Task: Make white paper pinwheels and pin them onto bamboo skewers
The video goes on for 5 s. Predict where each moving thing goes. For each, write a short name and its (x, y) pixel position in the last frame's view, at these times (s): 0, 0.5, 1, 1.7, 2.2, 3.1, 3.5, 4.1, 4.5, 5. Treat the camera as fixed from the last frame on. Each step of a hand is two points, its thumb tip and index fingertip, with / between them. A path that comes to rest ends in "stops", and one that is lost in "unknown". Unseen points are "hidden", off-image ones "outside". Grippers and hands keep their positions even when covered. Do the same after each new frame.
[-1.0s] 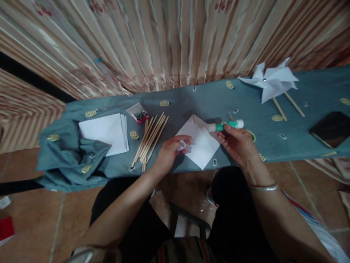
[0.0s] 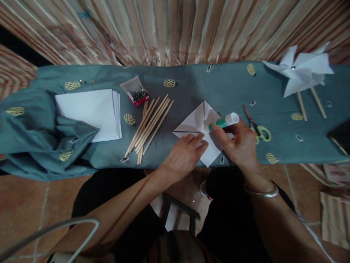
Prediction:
slit white paper square: (203, 131) (203, 131) (202, 132) (202, 132) (203, 132) (203, 132) (204, 132) (206, 135) (218, 157) (218, 157)
green and white glue stick: (223, 122) (218, 121) (215, 122) (215, 126) (218, 127) (220, 122) (218, 122) (229, 115) (245, 118) (213, 135)
left hand: (199, 151)/(204, 146) (196, 149)/(202, 146) (195, 148)/(200, 144) (200, 149)/(205, 145) (200, 148)/(204, 146) (199, 149)/(202, 147) (200, 149)/(202, 147) (196, 149)/(202, 146) (195, 146)/(201, 134) (188, 146)/(196, 127)
right hand: (213, 128)/(217, 126) (208, 127)/(213, 127) (206, 129)/(210, 127) (207, 132)/(210, 131) (210, 133)/(211, 132) (212, 129)/(214, 125) (209, 128)/(212, 125) (219, 116)/(218, 122) (241, 115)/(238, 116) (216, 140)/(212, 133)

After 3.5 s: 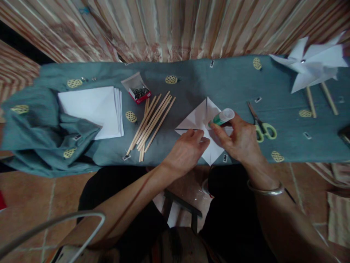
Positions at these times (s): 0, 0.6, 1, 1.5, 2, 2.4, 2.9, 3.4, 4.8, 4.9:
slit white paper square: (206, 129) (210, 132) (221, 155) (221, 155) (221, 155) (221, 155) (221, 155) (221, 155) (224, 130) (223, 130)
green and white glue stick: (221, 118) (232, 112) (247, 113) (214, 131) (213, 132) (209, 135) (185, 126) (131, 120) stops
white glue stick cap: hidden hidden (189, 140) (188, 137) (190, 138) (190, 140) (171, 133) (120, 129) (125, 134) (125, 134)
left hand: (202, 147)/(204, 145) (198, 146)/(204, 144) (197, 144)/(204, 131) (190, 143)/(198, 124) (192, 144)/(198, 122) (194, 144)/(200, 127) (175, 136)/(177, 123) (121, 131)/(121, 120) (204, 163)/(205, 149) (206, 163)/(205, 148)
right hand: (212, 125)/(215, 122) (223, 113)/(221, 118) (246, 112)/(243, 113) (220, 137)/(215, 130) (216, 137)/(212, 130) (209, 142)/(210, 135) (204, 140)/(202, 129) (219, 139)/(213, 129) (223, 147)/(213, 141) (224, 147)/(213, 141)

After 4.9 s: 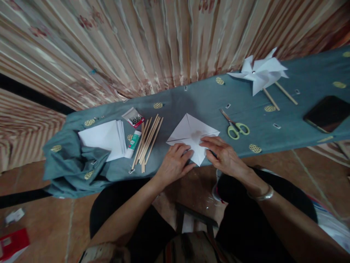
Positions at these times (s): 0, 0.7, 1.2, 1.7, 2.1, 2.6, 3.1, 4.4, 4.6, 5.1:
left hand: (196, 165)/(194, 153) (192, 152)/(193, 151) (190, 151)/(194, 149) (189, 148)/(193, 147) (189, 148)/(194, 146) (189, 148)/(193, 147) (191, 152)/(192, 148) (193, 158)/(195, 152) (195, 159)/(195, 156) (191, 157)/(192, 155)
right hand: (208, 150)/(198, 146) (195, 151)/(195, 153) (196, 144)/(196, 147) (197, 143)/(197, 145) (200, 144)/(193, 142) (200, 145)/(188, 139) (196, 148)/(187, 140) (212, 141)/(205, 135) (212, 144)/(201, 141) (212, 148)/(202, 144)

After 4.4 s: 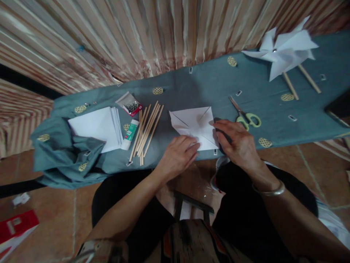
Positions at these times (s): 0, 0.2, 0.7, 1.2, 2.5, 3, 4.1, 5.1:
left hand: (196, 152)/(198, 145) (198, 152)/(198, 149) (193, 151)/(195, 147) (196, 153)/(195, 152) (193, 152)/(198, 148) (193, 152)/(198, 149) (183, 143)/(187, 141) (170, 140)/(180, 131)
right hand: (218, 133)/(210, 126) (217, 136)/(206, 132) (217, 140)/(206, 136) (206, 139)/(203, 139) (200, 136)/(195, 135) (201, 141)/(189, 134) (212, 123)/(207, 114) (217, 131)/(208, 125)

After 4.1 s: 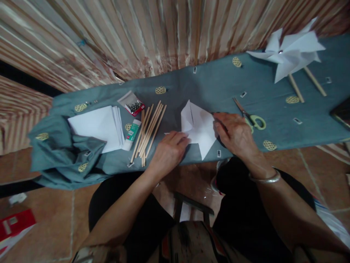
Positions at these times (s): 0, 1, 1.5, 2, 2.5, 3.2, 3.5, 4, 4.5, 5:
slit white paper square: (197, 129) (193, 132) (192, 132) (192, 132) (191, 131) stops
left hand: (186, 145)/(190, 142) (173, 142)/(183, 132) (183, 152)/(186, 139) (184, 153)/(186, 149) (190, 154)/(191, 150) (192, 149)/(192, 148) (191, 151)/(192, 149) (192, 152)/(197, 146) (191, 151)/(194, 146) (191, 150)/(193, 146)
right hand: (216, 124)/(211, 115) (221, 133)/(212, 127) (215, 135)/(206, 128) (217, 136)/(205, 130) (213, 138)/(203, 134) (216, 139)/(204, 134) (207, 148)/(201, 141) (199, 140)/(199, 141) (197, 137)/(197, 138) (196, 138)/(197, 138)

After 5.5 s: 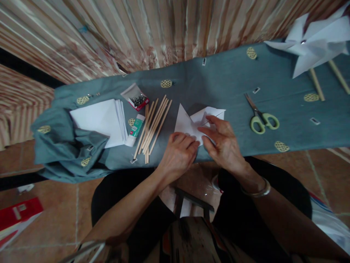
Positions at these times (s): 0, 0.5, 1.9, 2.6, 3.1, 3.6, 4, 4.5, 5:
left hand: (197, 149)/(199, 144) (197, 149)/(199, 144) (199, 145)/(200, 142) (200, 147)/(202, 137) (175, 136)/(180, 134) (189, 129)/(191, 129) (191, 126)/(193, 126) stops

